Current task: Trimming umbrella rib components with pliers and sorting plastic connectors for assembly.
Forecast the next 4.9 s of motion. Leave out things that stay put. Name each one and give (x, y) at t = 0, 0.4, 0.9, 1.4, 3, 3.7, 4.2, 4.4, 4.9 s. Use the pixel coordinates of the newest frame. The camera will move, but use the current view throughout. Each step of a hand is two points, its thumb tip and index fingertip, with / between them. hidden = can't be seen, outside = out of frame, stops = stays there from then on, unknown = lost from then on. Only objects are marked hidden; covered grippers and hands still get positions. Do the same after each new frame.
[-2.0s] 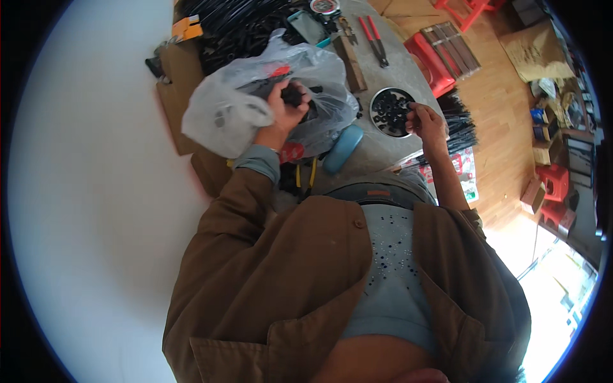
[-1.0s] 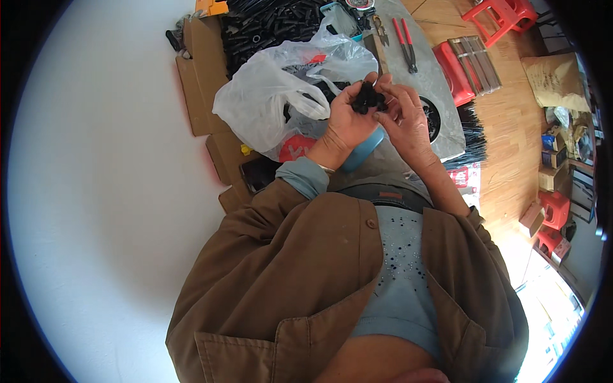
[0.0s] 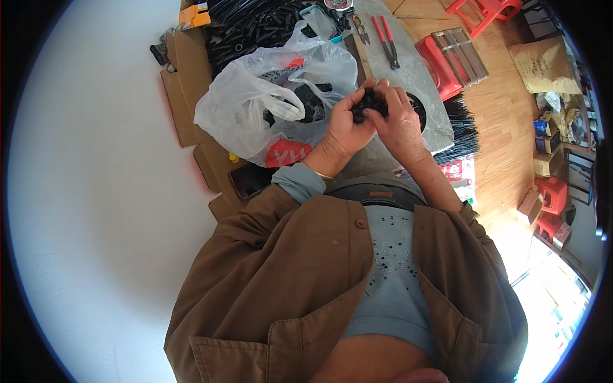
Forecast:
white translucent plastic bag: (274, 101) (274, 101) (274, 101) (274, 101) (292, 102) (281, 95) (281, 95) (281, 95) (291, 105)
handful of black plastic connectors: (369, 105) (371, 106) (373, 108) (358, 113) hidden (393, 121) hidden hidden hidden
left hand: (358, 91)/(373, 82) (362, 91)/(377, 83) (363, 93)/(377, 82) (358, 92)/(376, 83) (314, 101)/(310, 92) (395, 106)/(402, 110) (386, 99)/(390, 100) (328, 104)/(325, 95) (314, 125)/(308, 106)
right hand: (372, 113)/(378, 91) (378, 109)/(376, 82) (382, 109)/(381, 92) (418, 97)/(410, 92) (400, 105)/(400, 97) (430, 108)/(428, 102) (433, 112)/(430, 106) (432, 109)/(428, 104) (425, 111)/(421, 106)

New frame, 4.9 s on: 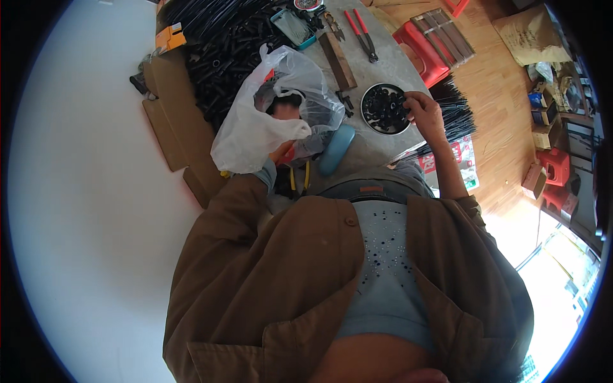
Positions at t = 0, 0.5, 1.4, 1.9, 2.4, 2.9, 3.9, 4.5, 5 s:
white translucent plastic bag: (274, 113) (258, 108) (253, 111) stops
handful of black plastic connectors: hidden hidden (272, 106) (288, 96) (324, 107) (351, 118) stops
left hand: (301, 128)/(294, 111) (296, 115)/(288, 105) (266, 88)/(276, 89) (266, 94)/(280, 82) (303, 90)/(330, 81) (328, 91)/(362, 92) (324, 87)/(372, 93) stops
right hand: (410, 100)/(406, 96) (406, 106)/(401, 100) (408, 104)/(404, 99) (404, 105)/(399, 101) (388, 96)/(382, 89) (365, 113)/(354, 101) (376, 118)/(369, 92) (366, 126)/(357, 105) (366, 123)/(357, 102)

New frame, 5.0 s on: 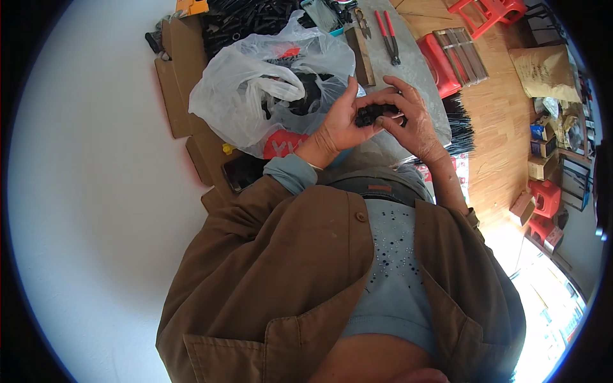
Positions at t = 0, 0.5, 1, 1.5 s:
handful of black plastic connectors: (374, 114) (370, 112) (319, 71) (307, 72)
left hand: (348, 78)/(395, 93) (344, 78)/(391, 91) (278, 59)/(324, 51) (270, 64)/(303, 51)
right hand: (384, 121)/(380, 99) (380, 119)/(376, 97) (376, 91)/(372, 84) (308, 107)/(303, 94)

